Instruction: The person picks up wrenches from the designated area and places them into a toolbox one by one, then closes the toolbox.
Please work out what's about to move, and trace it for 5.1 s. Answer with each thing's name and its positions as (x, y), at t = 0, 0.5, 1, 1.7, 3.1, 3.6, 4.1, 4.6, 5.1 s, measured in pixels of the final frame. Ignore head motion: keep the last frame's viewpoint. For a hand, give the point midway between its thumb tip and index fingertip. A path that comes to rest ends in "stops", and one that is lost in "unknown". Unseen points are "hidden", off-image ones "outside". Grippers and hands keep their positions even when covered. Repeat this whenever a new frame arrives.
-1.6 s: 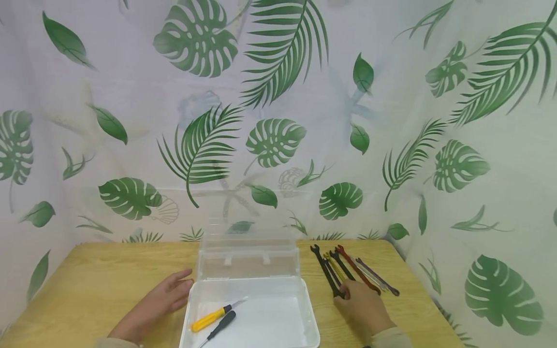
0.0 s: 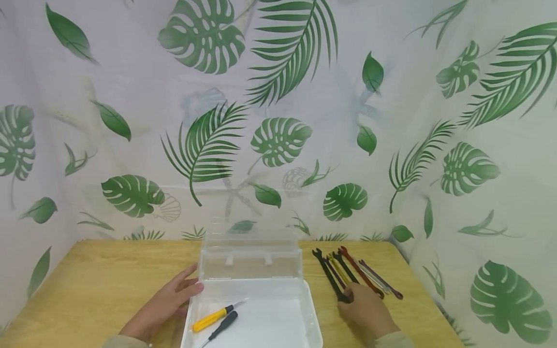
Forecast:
black wrench: (330, 276) (334, 274) (335, 270) (331, 271) (331, 251) (324, 250) (314, 254) (305, 265) (293, 273)
right hand: (344, 290) (348, 285) (349, 277) (349, 275) (350, 258) (345, 257) (338, 259) (329, 267) (321, 273)

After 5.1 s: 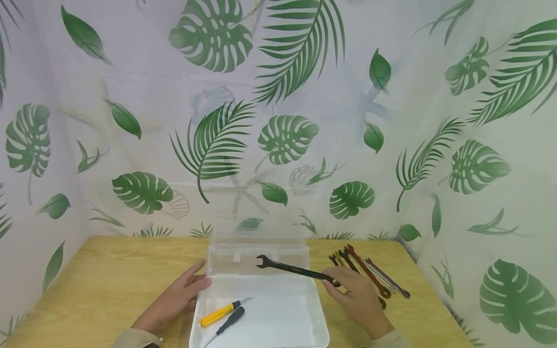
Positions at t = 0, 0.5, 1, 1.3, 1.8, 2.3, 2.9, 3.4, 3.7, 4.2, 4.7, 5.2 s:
black wrench: (299, 271) (279, 273) (264, 276) (259, 279) (255, 282) (254, 282) (255, 284) (256, 289) stops
right hand: (327, 270) (309, 268) (296, 269) (291, 271) (286, 272) (286, 273) (286, 273) (289, 271) (304, 259) (339, 247) (352, 262) (356, 281)

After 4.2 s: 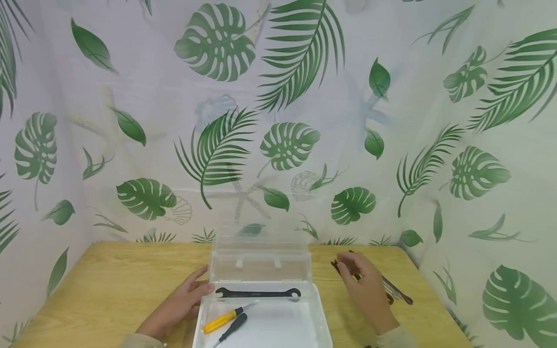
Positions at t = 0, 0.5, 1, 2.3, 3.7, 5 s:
purple wrench: (336, 268) (336, 268) (336, 268) (346, 275) (347, 276) (344, 267)
right hand: (341, 252) (354, 267) (358, 286) (359, 291) (361, 279) (360, 274)

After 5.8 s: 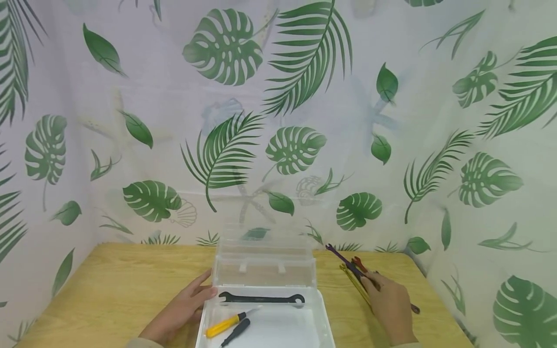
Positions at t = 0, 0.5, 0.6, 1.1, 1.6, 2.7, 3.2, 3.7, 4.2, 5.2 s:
purple wrench: (349, 265) (345, 261) (344, 261) (336, 265) (319, 271) (286, 279) (273, 280) (268, 284) (260, 287) (258, 288)
right hand: (364, 268) (361, 265) (360, 265) (353, 266) (336, 272) (309, 275) (298, 273) (294, 275) (285, 281) (286, 284)

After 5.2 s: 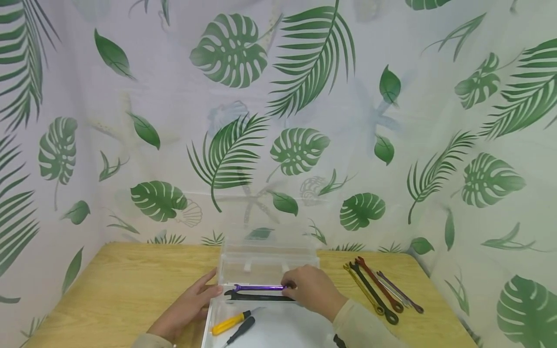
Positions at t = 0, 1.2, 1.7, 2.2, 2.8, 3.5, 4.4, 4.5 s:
gold wrench: (363, 288) (363, 288) (363, 288) (363, 288) (363, 288) (375, 280) stops
right hand: (290, 283) (336, 271) (352, 271) (376, 278) (378, 299) (377, 300) (376, 304) (376, 304)

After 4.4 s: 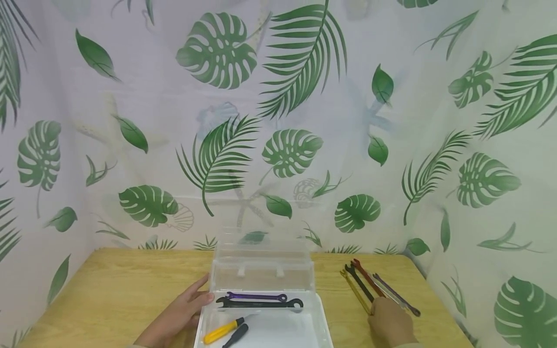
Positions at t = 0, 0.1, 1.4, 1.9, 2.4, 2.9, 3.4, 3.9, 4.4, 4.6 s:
gold wrench: (359, 293) (358, 293) (356, 291) (353, 293) (354, 289) (352, 276) (344, 264) (334, 260) (316, 271) (314, 275)
right hand: (372, 307) (372, 308) (367, 298) (368, 302) (367, 300) (365, 287) (361, 271) (353, 268) (340, 274) (339, 278)

